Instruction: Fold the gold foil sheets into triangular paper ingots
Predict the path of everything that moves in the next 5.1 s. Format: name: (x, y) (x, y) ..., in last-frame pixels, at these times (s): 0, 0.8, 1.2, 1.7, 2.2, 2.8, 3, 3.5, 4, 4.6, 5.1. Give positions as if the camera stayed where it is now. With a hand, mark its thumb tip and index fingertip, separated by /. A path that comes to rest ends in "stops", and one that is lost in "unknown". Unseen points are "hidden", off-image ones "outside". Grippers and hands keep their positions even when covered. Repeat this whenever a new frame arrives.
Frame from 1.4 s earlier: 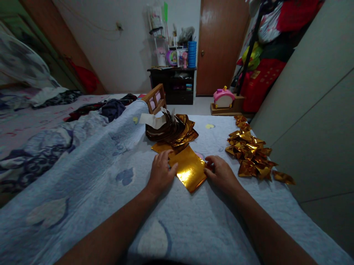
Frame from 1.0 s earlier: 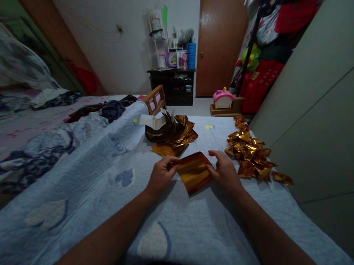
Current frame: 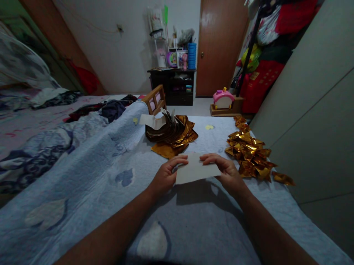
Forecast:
gold foil sheet with white backing: (196, 169) (195, 177) (194, 178) (192, 179) (192, 178) (192, 177) (192, 177) (193, 177) (194, 178) (195, 174) (194, 175)
left hand: (186, 172)/(189, 164) (186, 183)/(187, 186) (187, 181)/(185, 183) (184, 175)/(186, 169) (182, 174)/(182, 173) (182, 171)/(181, 170) (181, 171)/(181, 169) (181, 171)/(181, 171) (184, 170)/(186, 169) (183, 170)/(184, 169) (183, 169)/(182, 170)
right hand: (206, 171)/(204, 166) (206, 181)/(202, 184) (204, 170)/(203, 179) (203, 175)/(203, 175) (205, 174)/(203, 164) (205, 173)/(203, 173) (205, 173)/(203, 172) (205, 173)/(202, 169) (204, 171)/(202, 161) (205, 167)/(207, 171) (204, 167)/(209, 172)

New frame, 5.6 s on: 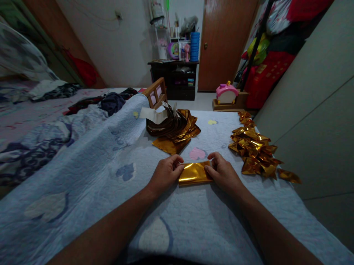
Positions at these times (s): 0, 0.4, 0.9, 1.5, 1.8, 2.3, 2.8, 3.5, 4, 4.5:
left hand: (184, 166)/(184, 166) (184, 165)/(185, 161) (183, 167)/(184, 168) (185, 169)/(188, 173) (190, 176)/(190, 171) (189, 182)/(192, 171) (186, 181)/(193, 171) (188, 182)/(195, 178) (185, 183)/(196, 176) (190, 182)/(194, 175)
right hand: (207, 166)/(207, 161) (207, 165)/(206, 159) (207, 167)/(206, 161) (203, 167)/(201, 170) (203, 169)/(200, 173) (192, 175)/(198, 171) (187, 178)/(198, 172) (208, 179)/(206, 156) (221, 178)/(211, 165) (215, 181)/(213, 183)

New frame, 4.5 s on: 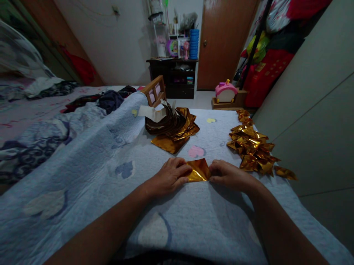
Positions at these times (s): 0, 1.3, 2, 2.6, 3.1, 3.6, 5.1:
left hand: (188, 180)/(193, 173) (185, 179)/(193, 168) (186, 179)/(193, 169) (188, 183)/(189, 177) (186, 177)/(186, 180) (186, 171)/(185, 175) (183, 170)/(180, 173)
right hand: (213, 178)/(211, 180) (201, 176)/(203, 152) (214, 175)/(207, 151) (205, 178)/(201, 177) (204, 174)/(201, 179) (203, 168)/(204, 174) (204, 168)/(207, 172)

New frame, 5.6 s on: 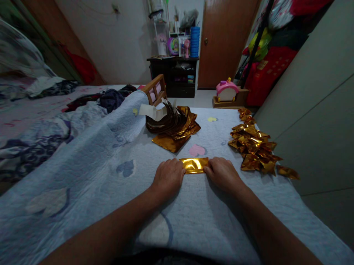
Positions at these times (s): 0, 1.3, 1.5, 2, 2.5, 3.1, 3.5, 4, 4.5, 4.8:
gold foil sheet with white backing: (194, 166) (191, 165) (191, 165) (194, 166) (194, 166) (191, 166) (191, 164) (192, 165) (196, 162) (194, 157)
left hand: (184, 170)/(181, 171) (184, 170)/(184, 171) (185, 170)/(183, 170) (184, 171)/(182, 171) (183, 171)/(182, 172) (187, 177)/(183, 172) (187, 170)/(186, 169) (186, 167)/(186, 168) (180, 161)/(183, 162) (179, 161)/(182, 161)
right hand: (206, 167)/(208, 170) (192, 167)/(198, 169) (189, 168)/(197, 167) (199, 168)/(203, 158) (210, 167)/(210, 157) (200, 174)/(198, 171) (198, 168)/(197, 170) (198, 166)/(196, 168) (211, 159)/(206, 150) (210, 154)/(209, 162)

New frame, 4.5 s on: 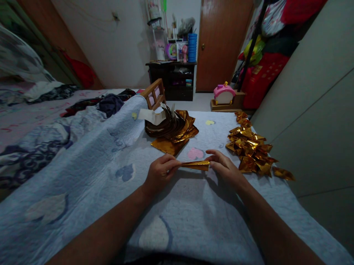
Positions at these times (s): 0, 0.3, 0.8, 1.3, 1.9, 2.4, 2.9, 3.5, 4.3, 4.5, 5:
gold foil sheet with white backing: (194, 165) (193, 161) (194, 159) (194, 164) (196, 170) (189, 152) (198, 160) (194, 170) (192, 157) stops
left hand: (178, 164)/(182, 165) (178, 164)/(181, 164) (186, 169)/(180, 151) (185, 163)/(182, 153) (190, 171)/(191, 165) (186, 164)/(183, 162) (194, 172)/(191, 162) (182, 171)/(190, 164) (187, 168)/(182, 163) (187, 169)/(182, 165) (187, 166)/(186, 164)
right hand: (210, 162)/(204, 153) (208, 157)/(208, 165) (204, 163)/(205, 162) (204, 163)/(205, 162) (206, 163)/(208, 163) (197, 182)/(190, 155) (197, 167)/(194, 162) (202, 166)/(199, 166) (205, 170)/(201, 158) (205, 167)/(203, 162) (204, 164)/(201, 163)

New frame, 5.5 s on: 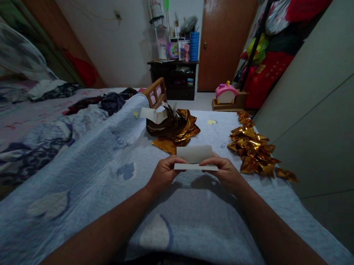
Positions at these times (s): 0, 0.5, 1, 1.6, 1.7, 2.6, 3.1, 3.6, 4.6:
left hand: (188, 166)/(187, 167) (189, 169)/(187, 165) (185, 163)/(185, 165) (186, 163)/(178, 157) (186, 162)/(177, 155) (188, 163)/(186, 154) (191, 167)/(190, 161) (188, 163)/(187, 159) (186, 164)/(184, 167)
right hand: (201, 170)/(200, 168) (203, 166)/(200, 166) (203, 162)/(206, 165) (202, 160)/(204, 153) (203, 161)/(201, 160) (203, 161)/(203, 167) (203, 161)/(203, 168) (201, 164)/(200, 168) (205, 166)/(201, 169)

